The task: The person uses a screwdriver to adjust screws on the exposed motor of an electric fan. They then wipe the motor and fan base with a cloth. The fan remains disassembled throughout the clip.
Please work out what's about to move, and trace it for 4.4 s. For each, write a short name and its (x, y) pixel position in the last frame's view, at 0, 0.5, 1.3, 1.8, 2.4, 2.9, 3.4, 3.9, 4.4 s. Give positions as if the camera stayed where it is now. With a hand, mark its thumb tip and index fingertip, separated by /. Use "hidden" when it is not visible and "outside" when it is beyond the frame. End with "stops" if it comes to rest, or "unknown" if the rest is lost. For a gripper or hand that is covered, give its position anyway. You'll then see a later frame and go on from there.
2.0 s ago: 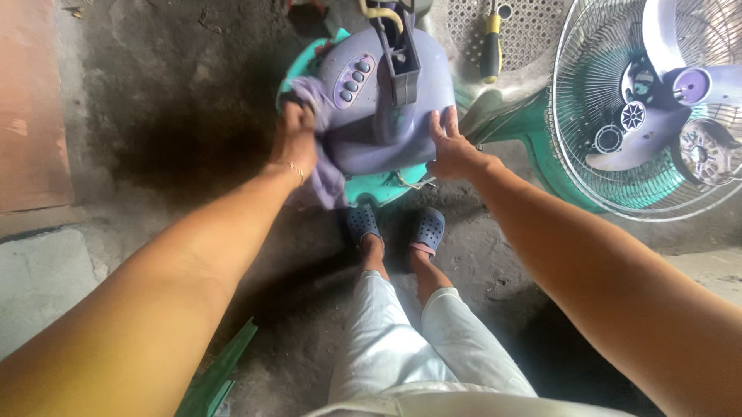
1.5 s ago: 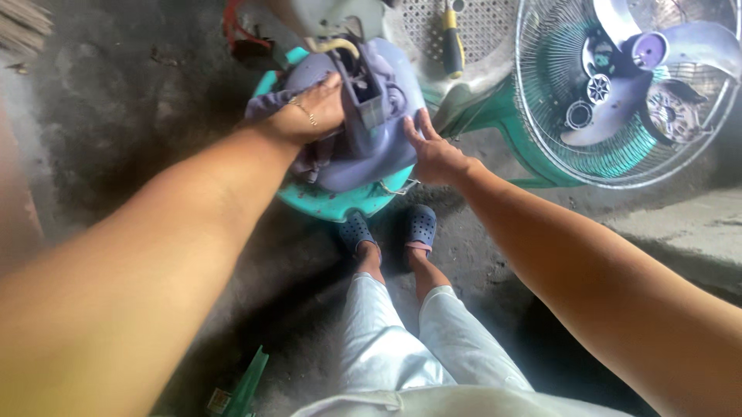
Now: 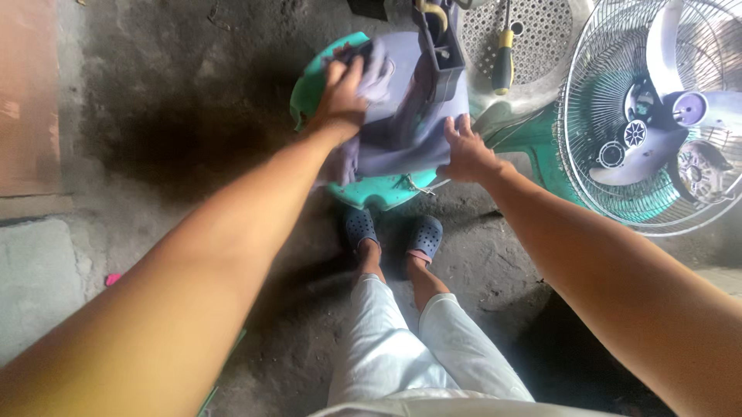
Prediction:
purple cloth: (366, 79) (343, 116) (356, 132) (374, 153) (460, 146) (458, 172) (471, 104) (451, 79) (459, 85)
purple fan base with exposed motor: (412, 98) (416, 96) (396, 88) (385, 84) (392, 73) (394, 69) (387, 61) (378, 50) (373, 48)
left hand: (358, 104)/(354, 65) (327, 115)/(324, 73) (387, 120)/(387, 89) (397, 181)/(398, 168) (415, 134)/(401, 106) (415, 23)/(398, 1) (442, 17)/(408, 41) (436, 10)/(405, 30) (440, 20)/(404, 45)
right hand: (440, 169)/(449, 118) (417, 103)/(443, 75) (408, 99)/(395, 55) (399, 104)/(391, 66) (467, 128)/(456, 139) (483, 153)/(469, 147) (479, 79)/(466, 85) (408, 77)/(426, 44) (401, 108)/(429, 74)

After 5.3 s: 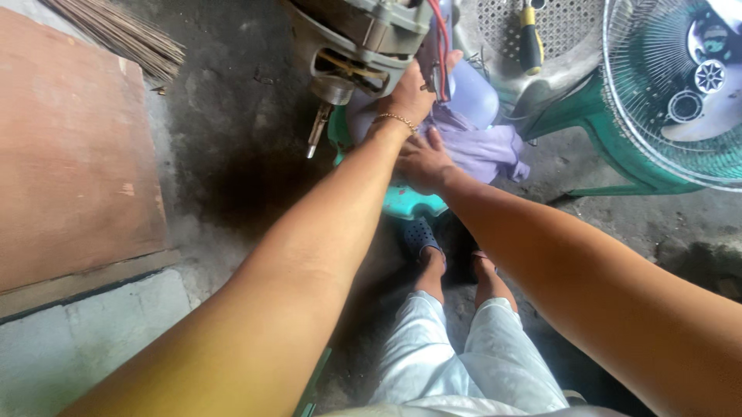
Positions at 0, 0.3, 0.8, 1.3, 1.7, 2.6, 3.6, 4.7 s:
purple cloth: (478, 151) (469, 125) (458, 159) (482, 141) (505, 132) (510, 74) (360, 72) (434, 168)
purple fan base with exposed motor: (417, 93) (419, 92) (416, 91) (421, 96) (431, 82) (427, 87) (416, 95) (416, 83)
left hand: (459, 55)/(424, 49) (455, 58)/(431, 58) (451, 53)/(422, 79) (453, 59)/(419, 74) (457, 160)/(448, 116) (438, 180)/(427, 166) (356, 87)/(343, 94) (461, 140)/(427, 136)
right hand: (399, 174)/(380, 157) (441, 160)/(414, 151) (398, 189)/(387, 181) (468, 157)/(453, 147) (509, 130)/(515, 123) (472, 89)/(479, 88) (432, 64)/(434, 29) (433, 63)/(439, 8)

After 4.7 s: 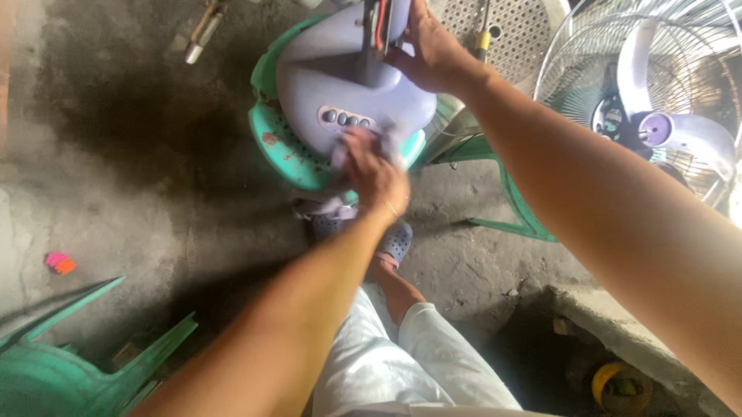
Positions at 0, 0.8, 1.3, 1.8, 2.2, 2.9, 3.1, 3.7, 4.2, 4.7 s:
purple cloth: (354, 164) (374, 152) (357, 164) (373, 178) (381, 166) (420, 123) (399, 113) (423, 119) (434, 149) (423, 102)
purple fan base with exposed motor: (359, 70) (352, 59) (346, 58) (385, 80) (355, 85) (353, 89) (341, 87) (342, 98) (350, 117) (348, 98)
left hand: (388, 146)/(356, 129) (384, 126)/(378, 102) (347, 81)/(352, 82) (338, 133)/(326, 111) (344, 159)/(314, 122) (353, 164)/(319, 130) (350, 165)/(330, 141) (349, 168)/(331, 146) (358, 165)/(337, 148) (358, 165)/(337, 150)
right hand: (381, 56)/outside (377, 53)/outside (390, 116)/(387, 119) (346, 119)/(340, 100) (382, 142)/(369, 128) (416, 114)/(412, 101) (415, 143)/(411, 122) (425, 123)/(430, 121) (381, 88)/(383, 77) (426, 132)/(428, 121)

